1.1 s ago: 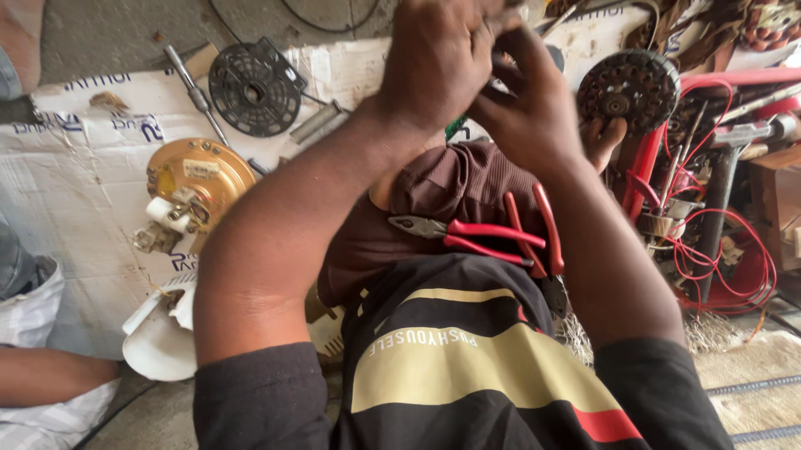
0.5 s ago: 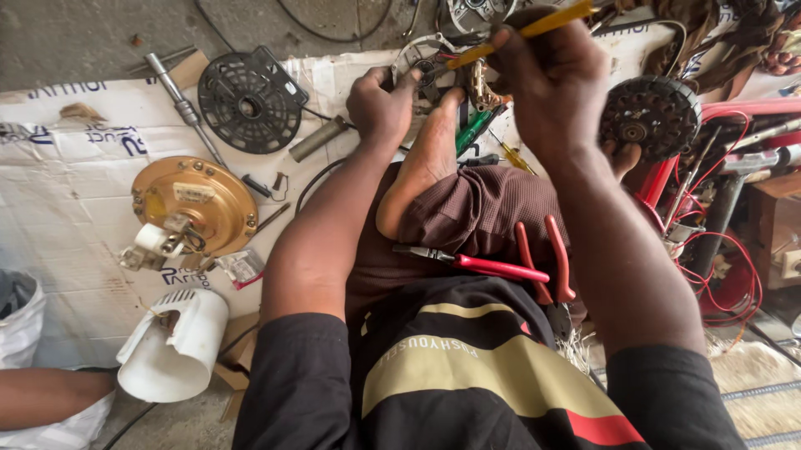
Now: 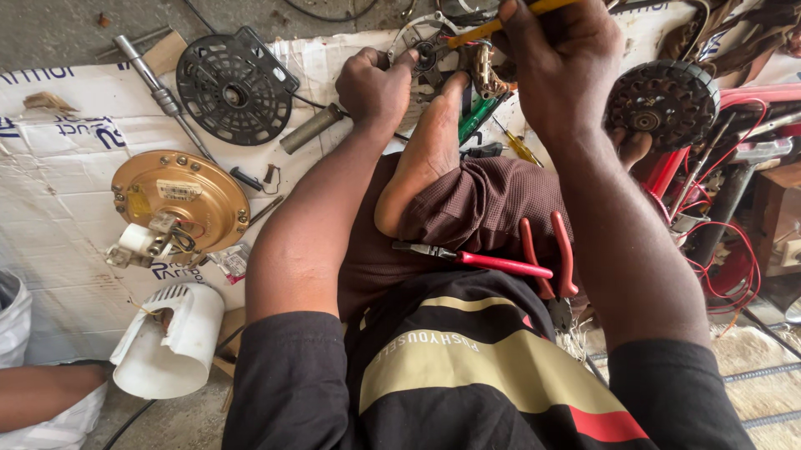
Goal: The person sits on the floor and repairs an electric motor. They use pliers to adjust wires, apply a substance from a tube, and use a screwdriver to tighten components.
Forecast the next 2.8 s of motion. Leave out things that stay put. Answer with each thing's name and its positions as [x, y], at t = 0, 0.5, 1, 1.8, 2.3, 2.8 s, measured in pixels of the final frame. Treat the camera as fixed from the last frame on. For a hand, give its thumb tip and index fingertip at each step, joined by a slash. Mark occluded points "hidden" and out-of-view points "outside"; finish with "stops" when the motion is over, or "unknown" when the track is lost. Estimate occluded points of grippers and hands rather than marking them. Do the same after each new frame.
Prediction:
yellow-handled screwdriver: [544, 6] [450, 14] [494, 156] [572, 77] [541, 39] hidden
left hand: [412, 51]/[392, 77] [407, 47]/[395, 72] [411, 45]/[397, 70] [409, 53]/[402, 75] [408, 59]/[394, 68] [499, 62]/[495, 70]
right hand: [513, 1]/[515, 5] [475, 1]/[480, 12] [447, 114]/[458, 106] [494, 62]/[508, 53] [472, 44]/[475, 53] [441, 77]/[453, 39]

